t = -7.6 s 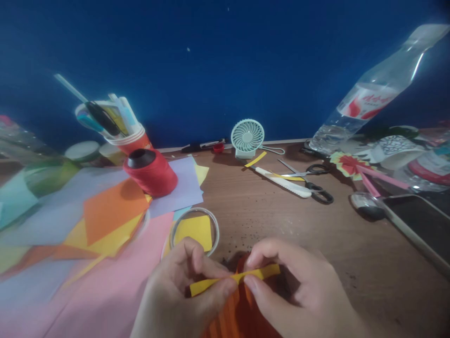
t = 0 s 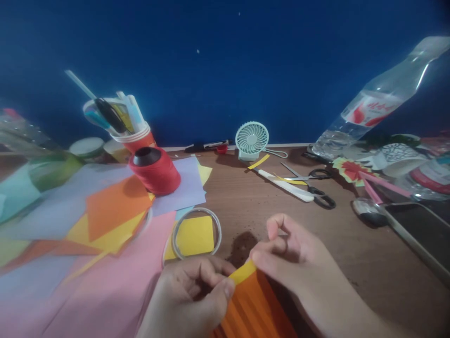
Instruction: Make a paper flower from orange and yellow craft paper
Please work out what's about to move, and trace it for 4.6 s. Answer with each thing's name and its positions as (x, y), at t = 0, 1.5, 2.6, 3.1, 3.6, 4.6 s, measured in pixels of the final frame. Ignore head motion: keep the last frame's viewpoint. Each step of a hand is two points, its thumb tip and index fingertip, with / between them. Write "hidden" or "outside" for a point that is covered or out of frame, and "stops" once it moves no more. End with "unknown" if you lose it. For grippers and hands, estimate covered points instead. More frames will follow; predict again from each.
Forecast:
orange pleated paper with yellow edge strip: (251, 306) (294, 301) (275, 301) (269, 308) (268, 312) (264, 315)
left hand: (234, 283)/(222, 297) (248, 334)/(274, 333) (217, 274)/(224, 269) (230, 267)/(228, 261) (227, 270)/(225, 269) (222, 269)/(222, 280)
right hand: (254, 249)/(277, 241) (253, 262)/(244, 246) (250, 256)/(239, 257) (241, 267)/(237, 266) (240, 265)/(236, 270) (244, 265)/(239, 274)

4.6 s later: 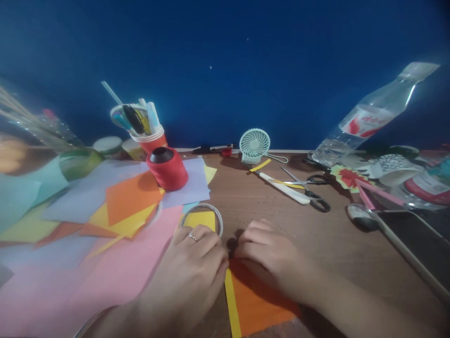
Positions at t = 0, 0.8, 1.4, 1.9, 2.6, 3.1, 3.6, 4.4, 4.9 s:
orange pleated paper with yellow edge strip: (257, 297) (258, 298) (260, 297) (262, 291) (248, 274) (260, 280) (254, 271) (255, 263) (254, 266)
left hand: (222, 256)/(222, 266) (218, 264)/(225, 265) (219, 277)/(223, 276) (221, 276)/(223, 275) (222, 239)/(221, 227) (243, 233)/(243, 229) (244, 227)/(239, 224) (247, 232)/(239, 217) (245, 228)/(233, 211)
right hand: (242, 254)/(237, 262) (242, 260)/(242, 265) (245, 264)/(250, 270) (268, 254)/(273, 262) (253, 237)/(257, 237) (252, 235)/(251, 237) (252, 226)/(249, 233) (257, 224)/(248, 227) (254, 230)/(244, 231)

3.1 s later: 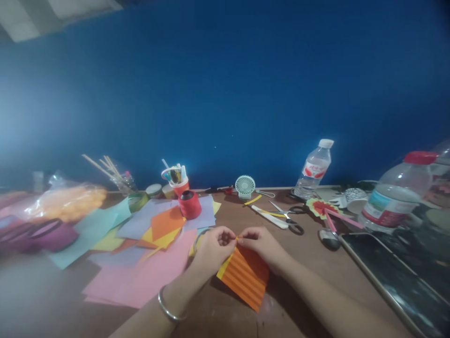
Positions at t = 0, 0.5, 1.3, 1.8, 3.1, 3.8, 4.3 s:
orange pleated paper with yellow edge strip: (245, 273) (240, 267) (242, 262) (240, 263) (237, 247) stops
left hand: (235, 243)/(235, 241) (235, 238)/(232, 237) (237, 242)/(233, 233) (235, 239)/(229, 229) (223, 228)/(223, 226) (224, 231)/(223, 230) (226, 233)/(226, 231)
right hand: (239, 242)/(239, 245) (240, 238)/(239, 244) (244, 237)/(238, 239) (241, 240)/(235, 241) (244, 232)/(241, 222) (242, 238)/(239, 234) (243, 236)/(240, 234)

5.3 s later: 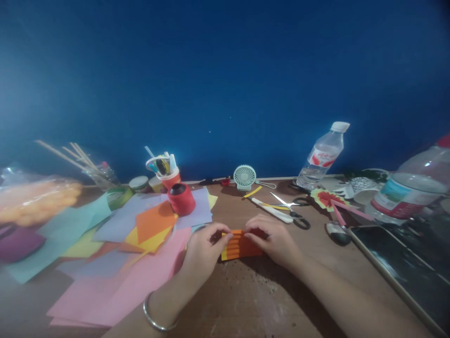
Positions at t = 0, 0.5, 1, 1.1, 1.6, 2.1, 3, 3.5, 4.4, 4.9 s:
left hand: (230, 235)/(230, 236) (230, 234)/(230, 234) (224, 228)/(218, 225) (224, 228)/(221, 226) (224, 229)/(225, 227) (228, 234)/(232, 233) (230, 237)/(229, 233) (225, 229)/(224, 226) (224, 228)/(221, 225) (233, 240)/(230, 231)
right hand: (246, 234)/(245, 236) (249, 231)/(246, 229) (252, 221)/(254, 215) (254, 221)/(254, 215) (247, 236)/(242, 231) (249, 229)/(248, 231) (248, 231)/(251, 220) (256, 227)/(249, 231) (248, 232)/(244, 231) (251, 228)/(250, 229)

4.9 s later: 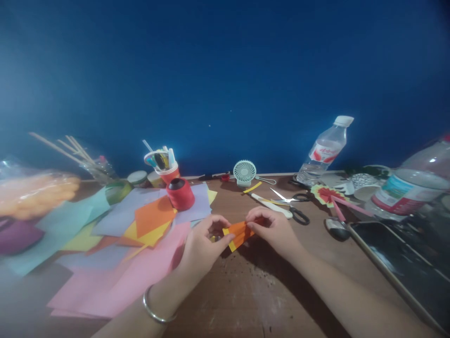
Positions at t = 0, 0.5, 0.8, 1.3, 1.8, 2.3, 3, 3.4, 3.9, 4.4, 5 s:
left hand: (231, 235)/(228, 226) (227, 230)/(227, 227) (227, 226)/(227, 222) (226, 224)/(225, 222) (224, 223)/(222, 220) (227, 230)/(229, 227) (228, 231)/(227, 226) (227, 230)/(229, 232) (226, 229)/(228, 230) (222, 228)/(225, 227) (227, 231)/(231, 231)
right hand: (250, 223)/(249, 224) (250, 223)/(251, 217) (251, 223)/(251, 219) (246, 233)/(243, 227) (248, 228)/(249, 223) (250, 222)/(249, 224) (251, 222)/(250, 224) (250, 222)/(250, 224) (251, 224)/(253, 218) (249, 229)/(245, 228) (249, 224)/(249, 225)

